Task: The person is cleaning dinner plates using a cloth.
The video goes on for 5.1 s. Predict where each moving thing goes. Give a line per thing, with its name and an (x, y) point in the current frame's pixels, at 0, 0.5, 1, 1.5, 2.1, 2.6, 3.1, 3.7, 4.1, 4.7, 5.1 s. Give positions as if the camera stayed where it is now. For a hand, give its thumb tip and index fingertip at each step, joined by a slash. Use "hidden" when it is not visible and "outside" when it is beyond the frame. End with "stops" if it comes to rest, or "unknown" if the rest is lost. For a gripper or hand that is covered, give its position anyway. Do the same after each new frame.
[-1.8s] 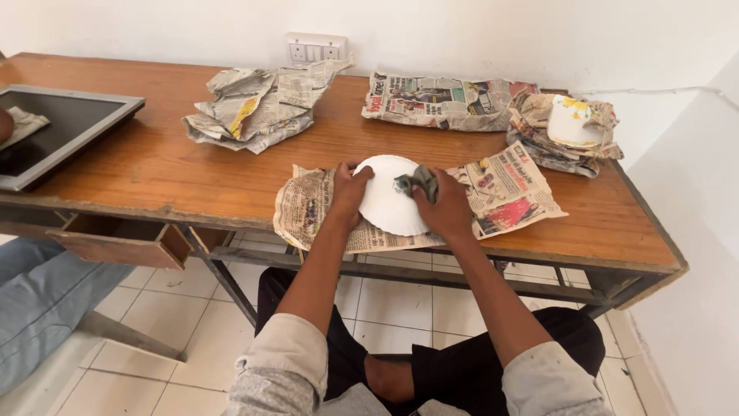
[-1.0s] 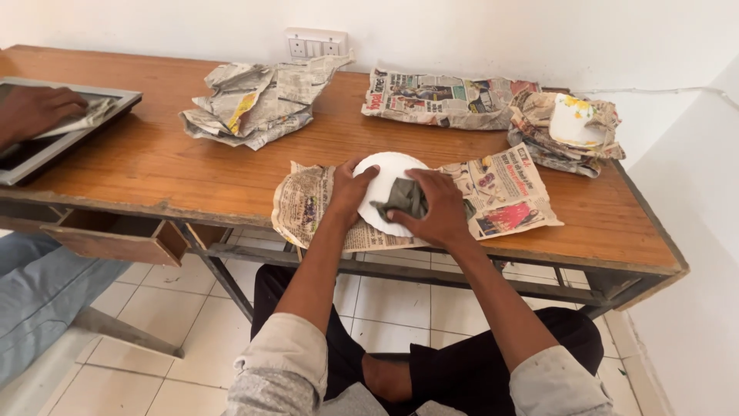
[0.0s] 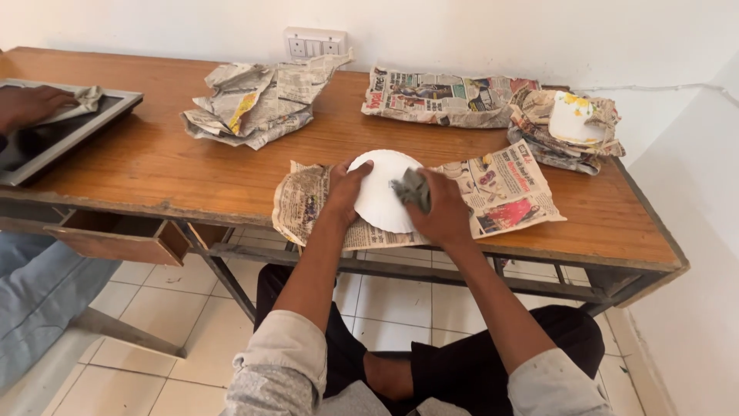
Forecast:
white plate with yellow flowers: (388, 191) (392, 188) (393, 195) (391, 189) (393, 192) (392, 193) (391, 194) (394, 192) (396, 188) (431, 214) (421, 213)
dark grey-green cloth: (412, 188) (420, 177) (420, 178) (422, 178) (425, 178) (410, 185) (401, 197) (422, 185) (473, 201) (492, 196) (483, 200)
left hand: (372, 162)/(370, 156) (373, 169)/(366, 156) (379, 170)/(376, 157) (375, 167)/(363, 154) (380, 168)/(376, 156) (380, 166)/(376, 155) (379, 166)/(373, 154) (379, 171)/(375, 161) (379, 160)/(372, 146) (430, 242)/(468, 226) (414, 222)/(408, 189)
right hand: (410, 202)/(421, 169) (418, 192)/(434, 163) (417, 194)/(430, 165) (419, 192)/(433, 164) (417, 194)/(434, 168) (404, 202)/(419, 169) (394, 212)/(412, 173) (424, 202)/(430, 174) (481, 215)/(483, 185) (493, 207)/(496, 181) (494, 206)/(491, 184)

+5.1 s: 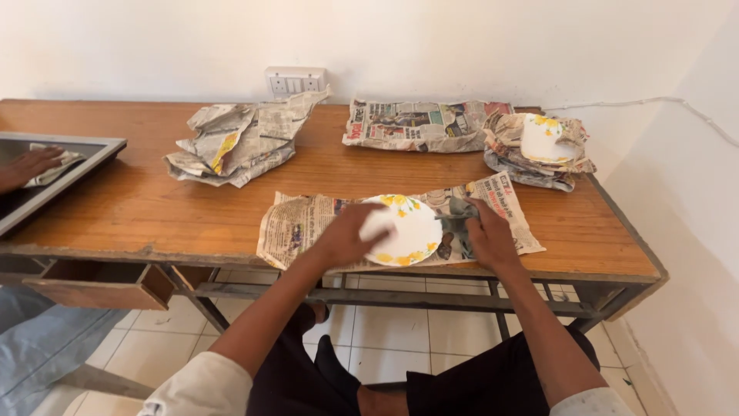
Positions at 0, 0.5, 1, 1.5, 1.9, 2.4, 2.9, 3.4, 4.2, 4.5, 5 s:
white plate with yellow flowers: (400, 230) (390, 219) (386, 219) (391, 218) stops
dark grey-green cloth: (461, 214) (391, 192) (397, 224) (376, 219) (392, 199) (405, 207) (391, 232) (371, 211) (391, 234) (402, 205) (398, 227)
left hand: (393, 240)/(386, 208) (351, 209)/(353, 191) (345, 204)/(348, 195) (345, 203)/(346, 200) (348, 205)/(349, 200) (350, 205)/(350, 201) (350, 206)/(351, 198) (352, 207)/(353, 204) (354, 208)/(354, 200) stops
right hand: (470, 218)/(467, 197) (400, 191)/(395, 176) (400, 242)/(381, 228) (362, 237)/(368, 223) (388, 206)/(378, 195) (406, 228)/(392, 219) (376, 251)/(380, 237) (377, 223)/(365, 207) (395, 243)/(385, 232) (408, 210)/(400, 198) (407, 240)/(397, 226)

